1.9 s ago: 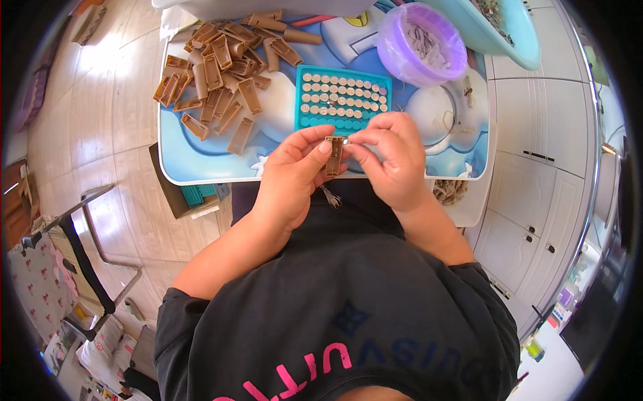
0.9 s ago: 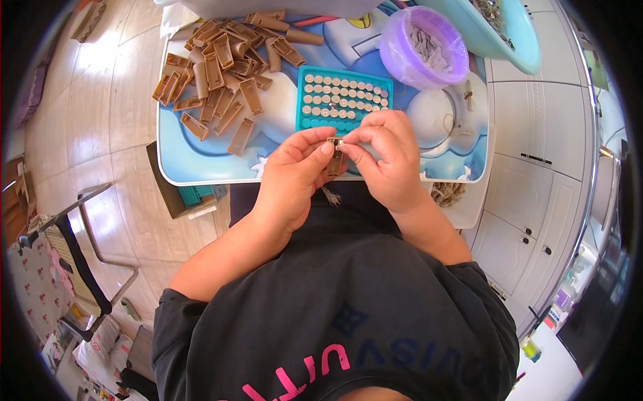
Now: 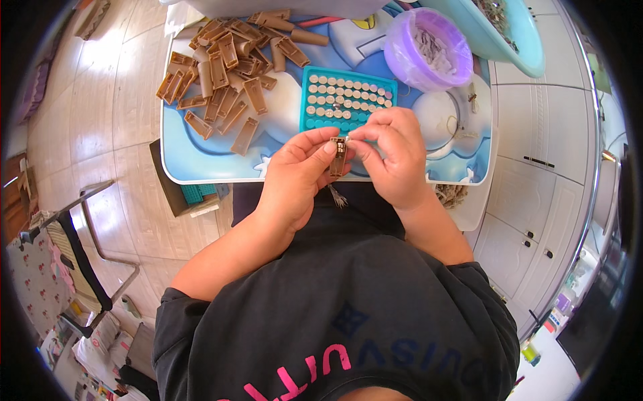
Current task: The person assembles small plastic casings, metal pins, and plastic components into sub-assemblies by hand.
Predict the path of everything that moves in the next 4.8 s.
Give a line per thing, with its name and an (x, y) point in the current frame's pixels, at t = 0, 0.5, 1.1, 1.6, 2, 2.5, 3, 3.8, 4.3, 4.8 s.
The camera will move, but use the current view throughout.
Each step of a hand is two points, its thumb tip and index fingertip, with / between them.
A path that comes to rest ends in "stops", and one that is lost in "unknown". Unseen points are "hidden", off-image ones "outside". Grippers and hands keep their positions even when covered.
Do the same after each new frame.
brown casing half with wire bundle attached: (338, 157) (336, 160) (331, 165) (331, 167) (357, 172) (361, 187) (350, 170) (358, 164) (371, 168) (381, 170)
brown casing cover half: (255, 96) (255, 96) (255, 96) (267, 88) (379, 163) (395, 155) (365, 174) (362, 162) (374, 166) (384, 169)
left hand: (329, 141)/(336, 133) (329, 141)/(336, 133) (332, 144)/(336, 140) (331, 144)/(342, 143) (360, 167)/(368, 151) (371, 157)/(377, 146) (346, 138)/(368, 143) (370, 171)/(362, 130) (370, 179)/(364, 123) (369, 180)/(377, 158)
right hand: (356, 140)/(363, 134) (347, 150)/(352, 145) (319, 73)/(327, 62) (282, 107)/(274, 64) (387, 181)/(385, 137) (386, 177)/(400, 131) (356, 198)/(375, 132) (358, 187)/(372, 130) (385, 172)/(383, 146) (397, 173)/(390, 153)

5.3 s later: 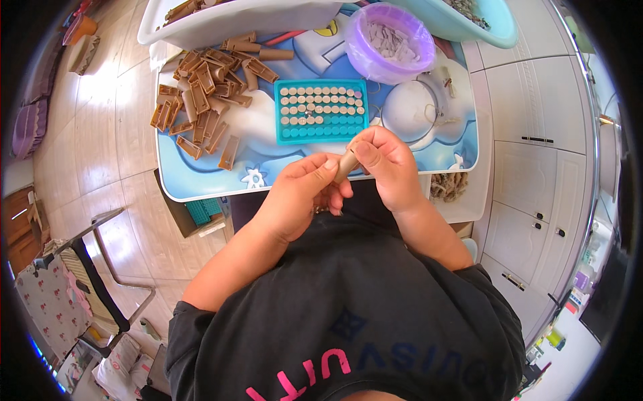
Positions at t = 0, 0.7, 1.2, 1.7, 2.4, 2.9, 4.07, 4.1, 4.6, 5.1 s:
brown casing half with wire bundle attached: (346, 165) (332, 168) (334, 163) (356, 163) (323, 164) (325, 169) (322, 162) stops
brown casing cover half: (347, 164) (332, 168) (334, 162) (356, 161) (323, 164) (325, 169) (322, 162) stops
left hand: (330, 158)/(346, 166) (318, 145)/(345, 151) (319, 148)/(345, 153) (335, 156)/(342, 158) (307, 147)/(332, 138) (315, 151)/(337, 148) (311, 146)/(332, 141) stops
right hand: (361, 146)/(354, 148) (346, 154)/(345, 138) (345, 178)/(341, 156) (355, 168)/(362, 147) (406, 116)/(405, 102) (386, 39)/(375, 37) (391, 50)/(373, 34) (391, 48)/(372, 33) (388, 42)/(374, 35) (404, 13)/(392, 9)

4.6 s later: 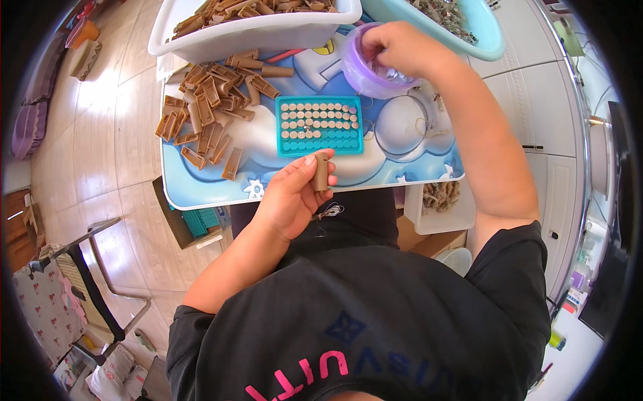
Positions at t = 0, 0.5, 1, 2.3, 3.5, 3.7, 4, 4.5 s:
brown casing half with wire bundle attached: (320, 172) (322, 172) (321, 172) (328, 178) (337, 183) (337, 182) (334, 176) (487, 177)
brown casing cover half: (320, 172) (322, 172) (321, 172) (328, 178) (337, 183) (337, 182) (334, 176) (487, 177)
left hand: (310, 157)/(330, 152) (308, 156)/(330, 151) (309, 156)/(330, 153) (317, 161)/(340, 155) (323, 164)/(343, 159) (327, 164)/(339, 159) (329, 162)/(326, 156) (218, 140)/(215, 132)
right hand: (382, 60)/(369, 53) (397, 34)/(387, 30) (386, 48)/(384, 46) (345, 169)/(352, 166) (347, 172)/(354, 169) (347, 165)/(352, 163) (337, 189)/(356, 183) (482, 182)/(479, 190)

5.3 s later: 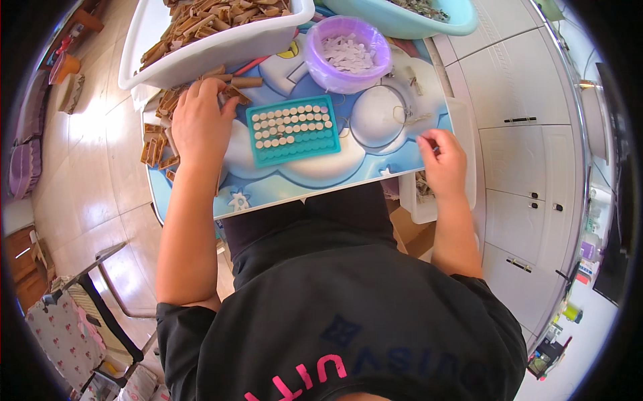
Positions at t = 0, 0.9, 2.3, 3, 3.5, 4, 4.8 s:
bundled silver wire with small switch: (415, 82) hidden (371, 103) (381, 108) (381, 108) (380, 98) (349, 159)
left hand: (233, 99)/(221, 89) (317, 211)/(335, 203) (323, 192)/(330, 199) (332, 190)/(337, 195) (343, 126)/(336, 114) (353, 138)/(343, 131) (302, 172)/(302, 173)
right hand: (422, 138)/(427, 137) (418, 78)/(424, 76) (354, 56)/(352, 52) outside unknown

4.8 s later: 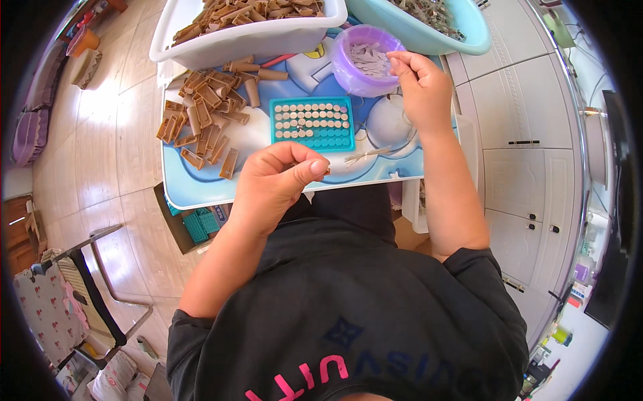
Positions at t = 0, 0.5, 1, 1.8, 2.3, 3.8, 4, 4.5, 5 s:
brown open casing half: hidden hidden hidden hidden (306, 169) (296, 153) (290, 151) (302, 157) (300, 159)
bundled silver wire with small switch: (366, 154) (329, 178) (326, 176) (337, 199) (331, 202) (310, 192) stops
left hand: (321, 161)/(319, 163) (327, 158)/(323, 164) (314, 149)/(320, 162) (333, 169)/(334, 168) (291, 141)/(321, 140) (277, 140)/(289, 125) (273, 138)/(281, 121) (294, 145)/(298, 128) (289, 145)/(296, 133)
right hand: (396, 61)/(391, 55) (340, 172)/(332, 154) (332, 179)/(334, 168) (344, 168)/(343, 167) (337, 172)/(341, 169) (316, 193)/(324, 178) (328, 189)/(330, 183) (308, 184)/(325, 177) (315, 182)/(321, 174)

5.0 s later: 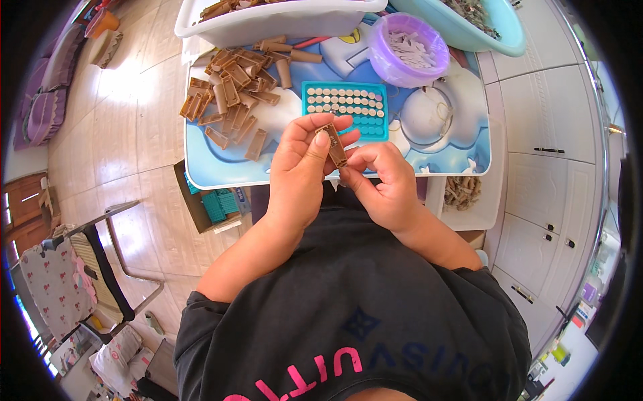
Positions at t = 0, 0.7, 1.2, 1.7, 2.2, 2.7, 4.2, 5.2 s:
brown open casing half: (333, 145) (332, 147) (326, 146) (320, 168) (320, 159) stops
bundled silver wire with small switch: (343, 182) (343, 184) (337, 184) (334, 201) (331, 193) stops
silver button cell: hidden hidden hidden (348, 115) (342, 130) (324, 151) (323, 150) hidden
silver button cell: hidden hidden hidden hidden hidden hidden (329, 119) (317, 145)
left hand: (322, 130)/(330, 117) (322, 133)/(331, 122) (313, 133)/(323, 120) (313, 151)/(323, 142) (309, 142)/(321, 133) (312, 143)/(323, 136) stops
right hand: (346, 170)/(353, 163) (349, 171)/(345, 162) (339, 191)/(331, 165) (355, 131)/(352, 118) (350, 133)/(350, 125) (339, 139)/(339, 128) (337, 125)/(334, 113) (327, 149)/(327, 143)

